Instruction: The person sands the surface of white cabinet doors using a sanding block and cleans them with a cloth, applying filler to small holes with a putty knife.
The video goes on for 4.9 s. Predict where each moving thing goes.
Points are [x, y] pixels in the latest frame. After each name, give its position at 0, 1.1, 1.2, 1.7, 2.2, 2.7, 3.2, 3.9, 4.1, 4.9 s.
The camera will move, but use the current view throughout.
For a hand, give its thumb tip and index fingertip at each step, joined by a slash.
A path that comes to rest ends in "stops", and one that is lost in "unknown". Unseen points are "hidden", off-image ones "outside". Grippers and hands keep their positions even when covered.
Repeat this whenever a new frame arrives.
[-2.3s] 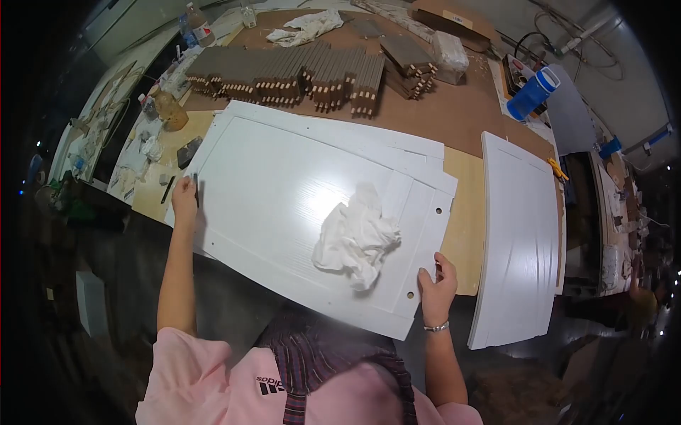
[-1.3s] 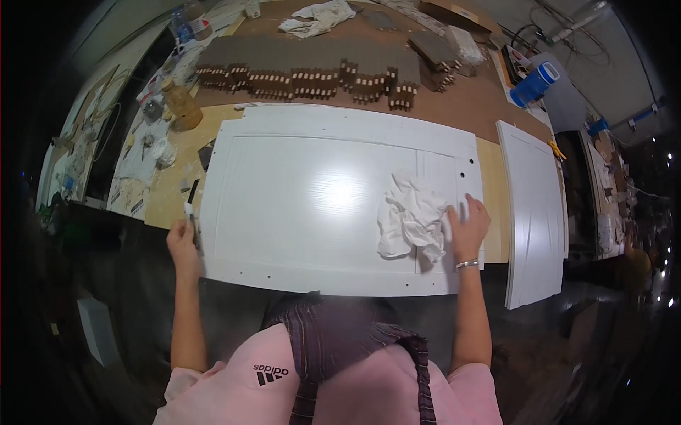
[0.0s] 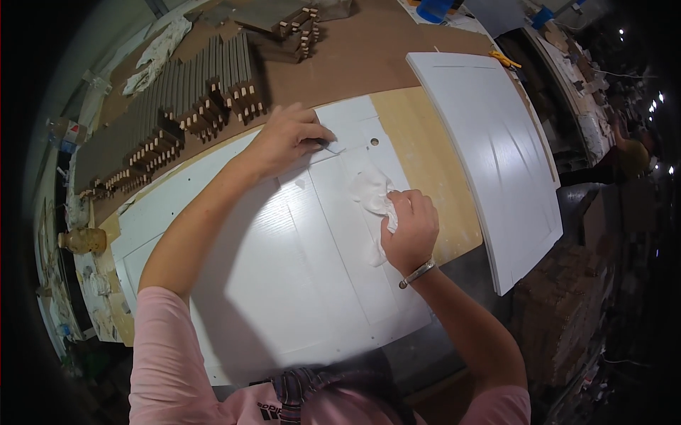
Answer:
crumpled white cloth: [375, 202] [374, 199] [374, 199] [373, 200] [372, 199] [372, 199] [361, 174] [403, 143] [375, 188] [420, 177]
black-handled putty knife: [322, 143] [332, 129] [334, 125] [336, 118] [339, 131] [350, 134] [269, 136] [260, 136] [257, 135] [102, 302]
left hand: [314, 147]/[327, 138] [322, 134]/[337, 123] [324, 130]/[336, 119] [325, 123]/[338, 110] [331, 138]/[347, 127] [338, 138]/[352, 128] [263, 148]/[265, 131] [266, 145]/[265, 129] [260, 143]/[258, 126] [106, 306]/[99, 302]
right hand: [391, 217]/[391, 196] [392, 218]/[392, 197] [391, 218]/[391, 197] [390, 219]/[391, 197] [391, 218]/[390, 197] [384, 219]/[388, 196] [360, 174]/[368, 161] [407, 144]/[410, 132] [381, 186]/[379, 172] [419, 181]/[423, 169]

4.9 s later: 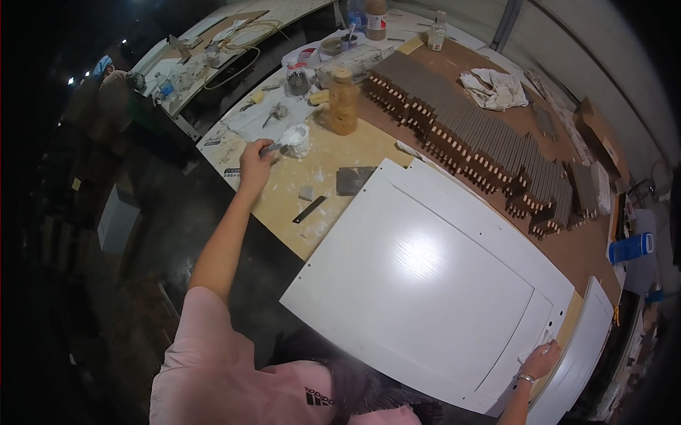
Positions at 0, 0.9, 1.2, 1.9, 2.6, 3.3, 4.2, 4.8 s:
crumpled white cloth: [545, 342] [533, 371] [537, 339] stops
black-handled putty knife: [275, 147] [311, 134] [311, 134] hidden hidden hidden hidden hidden
dark grey sanding block: [354, 180] [405, 171] [497, 270] [555, 282] [555, 286] [548, 286] [523, 265] [544, 279]
left hand: [271, 153]/[269, 142] [400, 185]/[407, 156] [492, 291]/[516, 270] [544, 296]/[561, 291] [545, 294]/[561, 297] [540, 295]/[556, 294] [512, 281]/[532, 273] [534, 294]/[552, 286]
right hand: [548, 344]/[553, 341] [551, 361]/[556, 359] [540, 339]/[545, 337] [535, 337]/[539, 337] stops

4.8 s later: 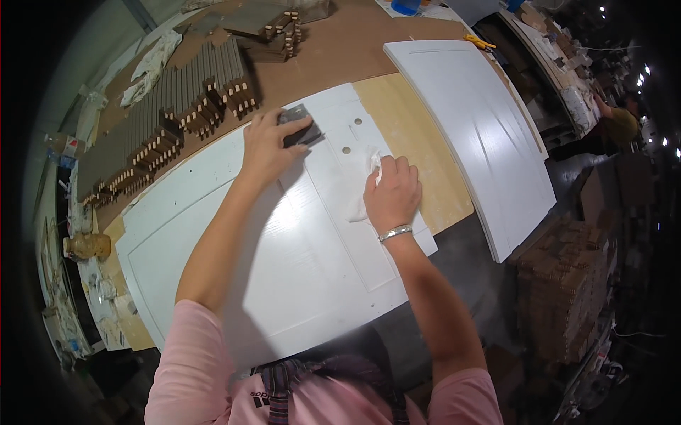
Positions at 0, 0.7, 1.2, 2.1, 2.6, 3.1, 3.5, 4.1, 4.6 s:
crumpled white cloth: [371, 178] [365, 180] [377, 179] [417, 174] [417, 161] [422, 168] [403, 164] [377, 184] [373, 181]
black-handled putty knife: hidden hidden hidden [100, 296] [99, 285] [99, 295] [108, 276] [291, 129] [329, 111]
dark grey sanding block: [300, 126] [305, 155] [128, 275] [138, 267] [138, 267] [138, 267] hidden hidden hidden
left hand: [304, 151]/[310, 122] [303, 181]/[312, 152] [136, 276]/[117, 264] [110, 302]/[108, 299] [102, 286]/[102, 286] [100, 298]/[101, 301] [116, 282]/[117, 273] [297, 137]/[305, 128] [323, 122]/[331, 114]
right hand: [377, 174]/[382, 168] [374, 172]/[381, 164] [384, 162]/[390, 153] [414, 148]/[425, 135] [418, 148]/[429, 137] [420, 151]/[430, 138] [402, 156]/[409, 147] [385, 175]/[391, 169] [379, 179]/[384, 172]

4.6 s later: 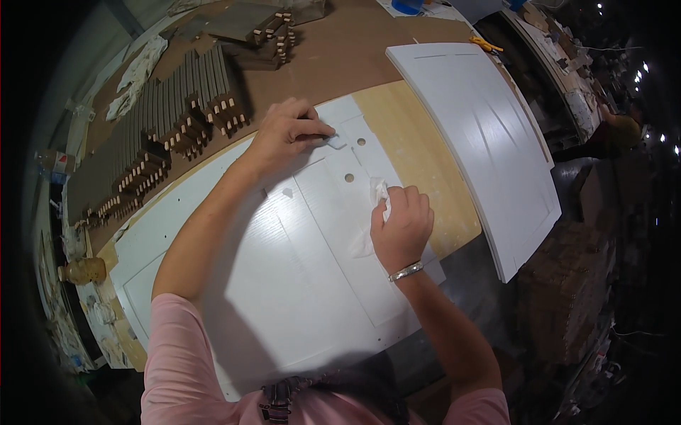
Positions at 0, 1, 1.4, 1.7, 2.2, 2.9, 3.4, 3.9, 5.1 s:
crumpled white cloth: [377, 207] [377, 207] [377, 206] [376, 206] [378, 206] [379, 206] [307, 163] [328, 143] [368, 295]
black-handled putty knife: [328, 138] [332, 134] [315, 146] [312, 145] [316, 128] [276, 145] [238, 124] [232, 123] [98, 307]
left hand: [320, 142]/[329, 133] [327, 135]/[336, 127] [308, 149]/[319, 140] [307, 147]/[317, 138] [307, 131]/[318, 120] [272, 152]/[279, 138] [244, 134]/[242, 122] [245, 131]/[243, 119] [103, 303]/[100, 301]
right hand: [383, 205]/[389, 198] [384, 204]/[389, 198] [384, 204]/[389, 197] [385, 203]/[390, 195] [386, 204]/[391, 196] [385, 204]/[391, 196] [308, 160]/[308, 150] [335, 142]/[334, 135] [369, 287]/[368, 257]

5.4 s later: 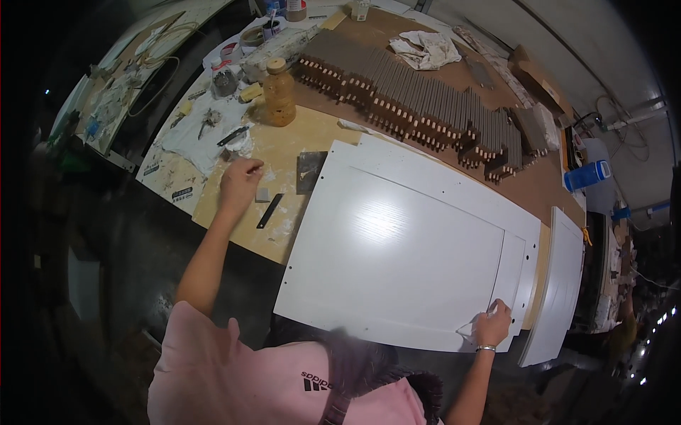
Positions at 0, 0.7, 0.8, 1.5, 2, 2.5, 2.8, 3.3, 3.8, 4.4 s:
white cabinet door: [399, 250] [399, 250] [399, 250] [399, 250] [399, 250] [399, 250] [399, 250] [388, 250] [370, 272] [391, 279]
crumpled white cloth: [478, 321] [470, 323] [467, 327] [474, 331] [469, 328] [469, 333] [475, 324] [477, 319] [490, 303] [496, 265]
dark grey sanding block: [311, 172] [298, 161] [298, 150] [427, 179] [520, 236] [497, 219] [290, 186] [297, 214] [282, 275] [450, 198]
left hand: [259, 171]/[259, 164] [301, 172]/[296, 151] [305, 165]/[301, 138] [424, 194]/[419, 169] [512, 249]/[519, 228] [490, 234]/[494, 211] [295, 192]/[264, 172] [305, 225]/[283, 199] [289, 285]/[272, 261] [452, 209]/[445, 191]
right hand: [486, 315]/[497, 302] [477, 320]/[488, 306] [474, 321]/[486, 307] [470, 333]/[480, 311] [466, 336]/[474, 317] [466, 336]/[473, 314] [467, 331]/[475, 313] [483, 309]/[485, 298] [494, 289]/[494, 282] [506, 251]/[510, 249]

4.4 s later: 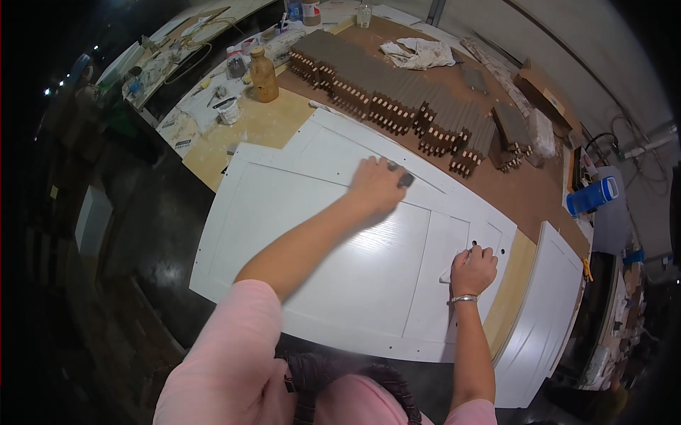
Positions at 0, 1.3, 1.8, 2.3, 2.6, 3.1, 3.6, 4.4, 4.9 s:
dark grey sanding block: [398, 176] [382, 181] [486, 221] [456, 199] [428, 187] [280, 123] [282, 133] stops
small light grey sanding pad: [232, 149] [232, 149] [232, 149] [232, 149] [232, 149] [232, 149] [234, 152] [320, 144] [313, 158]
left hand: [395, 186]/[393, 169] [378, 198]/[386, 176] [479, 234]/[489, 218] [460, 205]/[456, 193] [424, 195]/[424, 180] [285, 130]/[279, 118] [235, 158]/[240, 143] [317, 153]/[328, 137] [303, 161]/[320, 153]

